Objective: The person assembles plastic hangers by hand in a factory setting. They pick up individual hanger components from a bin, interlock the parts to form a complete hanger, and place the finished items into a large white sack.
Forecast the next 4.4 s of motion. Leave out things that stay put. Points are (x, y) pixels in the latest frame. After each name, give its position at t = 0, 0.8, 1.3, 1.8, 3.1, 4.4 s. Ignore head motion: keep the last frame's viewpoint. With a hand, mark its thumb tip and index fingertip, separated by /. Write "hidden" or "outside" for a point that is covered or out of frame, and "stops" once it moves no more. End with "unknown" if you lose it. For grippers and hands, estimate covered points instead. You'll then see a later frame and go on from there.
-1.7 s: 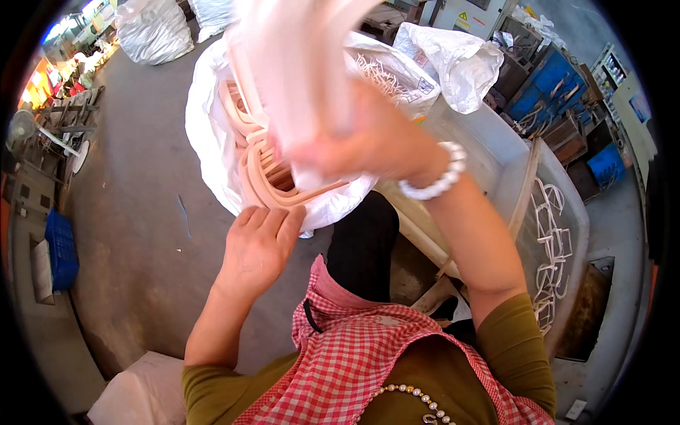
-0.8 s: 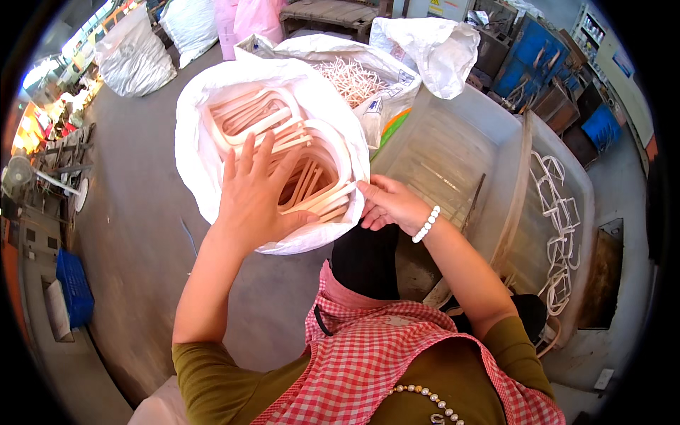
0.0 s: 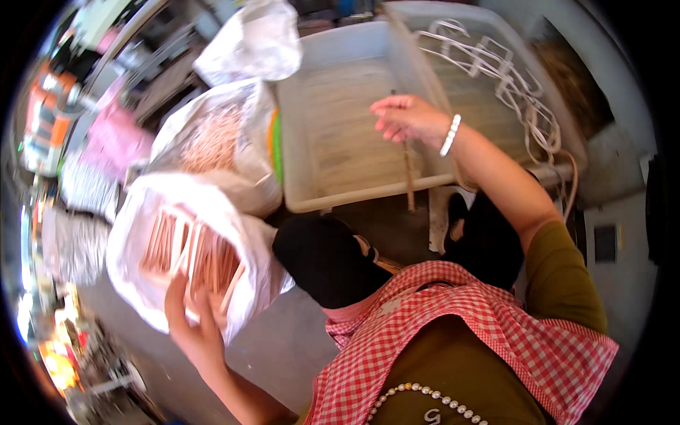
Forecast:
long wooden stick: (407, 159) (407, 159) (407, 159) (407, 159) (407, 159) (389, 158)
left hand: (199, 290)/(185, 278) (285, 284)/(274, 277) (437, 279)/(445, 267) (469, 212)/(473, 216) (483, 107)/(493, 116) (392, 135)/(375, 122)
right hand: (379, 111)/(373, 112) (460, 90)/(459, 94) (484, 89)/(482, 94) (471, 150)/(465, 158) (492, 102)/(481, 97) (459, 128)/(455, 133)

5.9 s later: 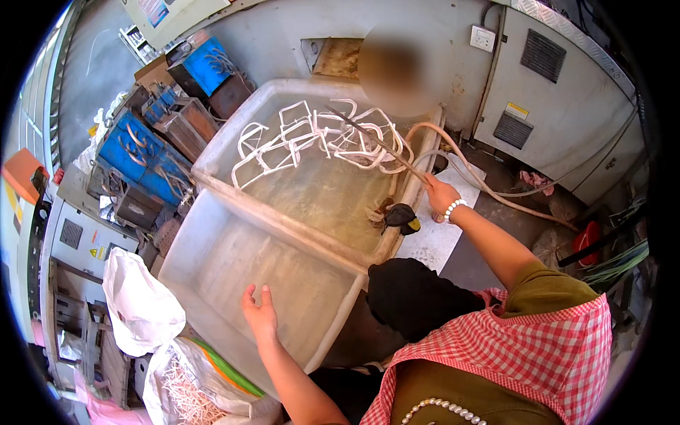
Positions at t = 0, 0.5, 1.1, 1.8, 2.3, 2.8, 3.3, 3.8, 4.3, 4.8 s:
long wooden stick: (377, 143) (358, 167) (301, 175) (276, 146) (248, 104) (255, 135) (313, 284) (330, 192) (339, 200) (339, 206)
pair of pale pink U-shaped plastic pieces: (263, 161) (263, 161) (263, 161) (245, 138) (228, 130) (206, 150) (279, 256) (282, 297) stops
left hand: (265, 288)/(253, 288) (266, 306)/(247, 303) (280, 305)/(260, 300) (284, 304)/(266, 296) (292, 299)/(275, 293) (304, 304)/(288, 299) (308, 308)/(292, 301) stops
right hand: (427, 188)/(427, 179) (399, 186)/(398, 177) (324, 183)/(329, 187) (333, 174)/(332, 178) (392, 123)/(383, 128) (465, 139)/(444, 137) (436, 225)/(425, 216) (472, 157)/(465, 148) (412, 168)/(414, 164) (405, 214)/(404, 213)

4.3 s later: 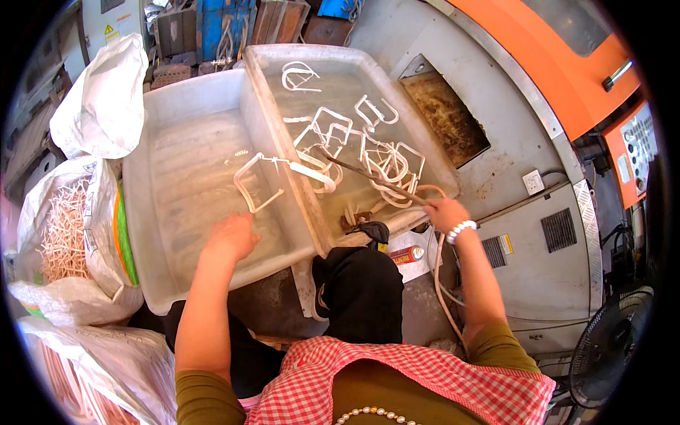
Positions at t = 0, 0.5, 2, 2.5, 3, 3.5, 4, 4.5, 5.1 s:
long wooden stick: (372, 178) (349, 183) (314, 237) (341, 97) (293, 80) (290, 82) (327, 92) (371, 106) (290, 157)
pair of pale pink U-shaped plastic pieces: (300, 76) (300, 76) (300, 76) (300, 76) (300, 76) (293, 69) (314, 59) (271, 44) (169, 144)
pair of pale pink U-shaped plastic pieces: (324, 133) (321, 135) (191, 232) (180, 231) stops
left hand: (257, 239)/(246, 222) (259, 237)/(249, 221) (263, 249)/(254, 236) (266, 251)/(256, 236) (256, 250)/(245, 233) (256, 251)/(243, 237) (258, 242)/(247, 231) (255, 232)/(242, 216) (167, 175)/(138, 167)
right hand: (427, 208)/(428, 207) (382, 235)/(379, 234) (431, 256)/(425, 242) (392, 158)/(388, 162) (316, 125)/(317, 128) (320, 141)/(317, 142) (369, 168)/(366, 165) (455, 225)/(447, 213) (469, 259)/(459, 246)

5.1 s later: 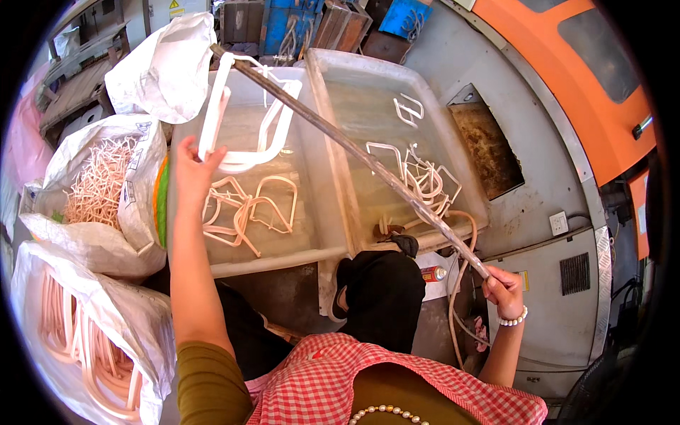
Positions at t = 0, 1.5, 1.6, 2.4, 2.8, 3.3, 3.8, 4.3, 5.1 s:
long wooden stick: (356, 151) (329, 174) (333, 204) stops
black and yellow cloth: (405, 244) (405, 244) (405, 244) (403, 245) (367, 165) (323, 174) (335, 167) (398, 197) (395, 243)
pair of pale pink U-shaped plastic pieces: (250, 115) (271, 154) (278, 150) (291, 147) (300, 140) (292, 141) (301, 144) (251, 153) (274, 140)
left hand: (226, 148)/(197, 135) (285, 161)/(283, 161) (291, 166)/(288, 164) (306, 158)/(303, 153) (323, 168)/(317, 160) (313, 172)/(310, 166) (317, 168)/(313, 163) (258, 145)/(262, 145) (288, 167)/(287, 162)
right hand: (490, 280)/(482, 266) (346, 239)/(345, 234) (364, 234)/(367, 228) (409, 242)/(411, 246) (394, 168)/(392, 166) (327, 160)/(337, 157) (342, 166)/(345, 158) (419, 193)/(419, 191) (385, 187)/(378, 185)

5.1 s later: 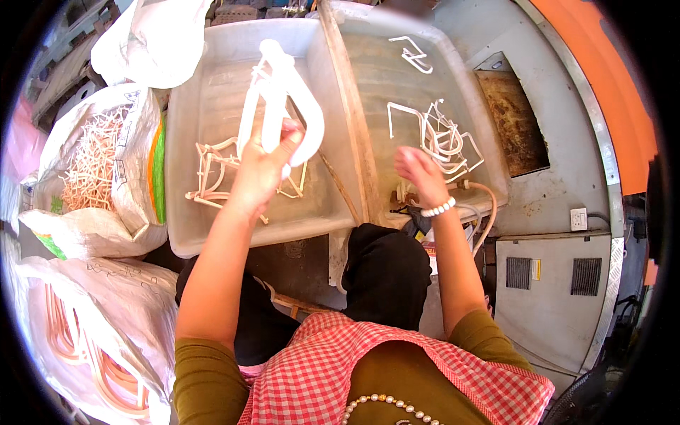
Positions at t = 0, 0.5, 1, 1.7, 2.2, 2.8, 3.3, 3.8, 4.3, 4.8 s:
pair of pale pink U-shaped plastic pieces: (280, 101) (305, 112) (277, 125) (309, 133) (269, 155) (241, 150) (215, 171) (121, 174) (151, 167) (186, 167)
pair of pale pink U-shaped plastic pieces: (291, 181) (291, 181) (291, 181) (291, 181) hidden hidden hidden (278, 171) (281, 163) (293, 139)
thin plastic sprue: hidden hidden (276, 55) (277, 92) (229, 131) (282, 80) hidden hidden hidden hidden
left hand: (297, 135)/(297, 128) (257, 115)/(267, 122) (188, 114)/(206, 121) (267, 126)/(271, 118) (284, 146)/(303, 134) (302, 177)/(302, 176) (217, 133)/(227, 134) (99, 148)/(108, 139) (127, 132)/(137, 126) (183, 131)/(194, 132)
right hand: (410, 158)/(401, 153) (366, 131)/(350, 122) (405, 103)/(405, 104) (313, 135)/(304, 132) (281, 187)/(284, 192) (305, 71)/(283, 80) unknown

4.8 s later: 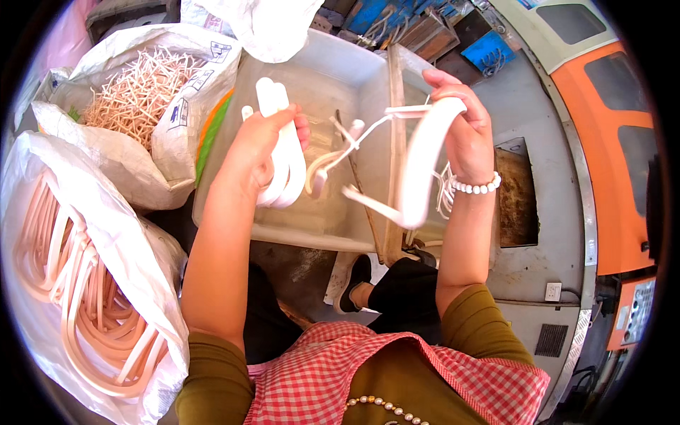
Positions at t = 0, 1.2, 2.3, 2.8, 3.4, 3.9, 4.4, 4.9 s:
pair of pale pink U-shaped plastic pieces: (278, 140) (344, 215) (324, 161) (320, 162) (344, 176) (320, 165) (228, 117) (219, 111)
pair of pale pink U-shaped plastic pieces: (388, 159) (392, 212) (407, 126) (399, 152) (368, 176) (339, 167) (245, 117) (238, 109)
pair of pale pink U-shaped plastic pieces: (265, 161) (265, 161) (265, 161) (265, 161) (265, 161) (265, 161) (265, 161) (281, 162)
thin plastic sprue: (356, 138) hidden (358, 106) (351, 112) (340, 120) (559, 181) hidden hidden
left hand: (295, 107)/(300, 113) (354, 245)/(367, 228) (351, 157)/(346, 150) (349, 147)/(347, 144) (374, 178)/(372, 163) (339, 140)/(341, 138) (236, 89)/(232, 83) (220, 77)/(210, 71)
right hand: (438, 107)/(434, 95) (370, 182)/(359, 169) (397, 129)/(402, 130) (404, 133)/(395, 138) (387, 118)/(356, 127) (542, 174)/(535, 151) (309, 125)/(309, 126) (248, 203)/(259, 187)

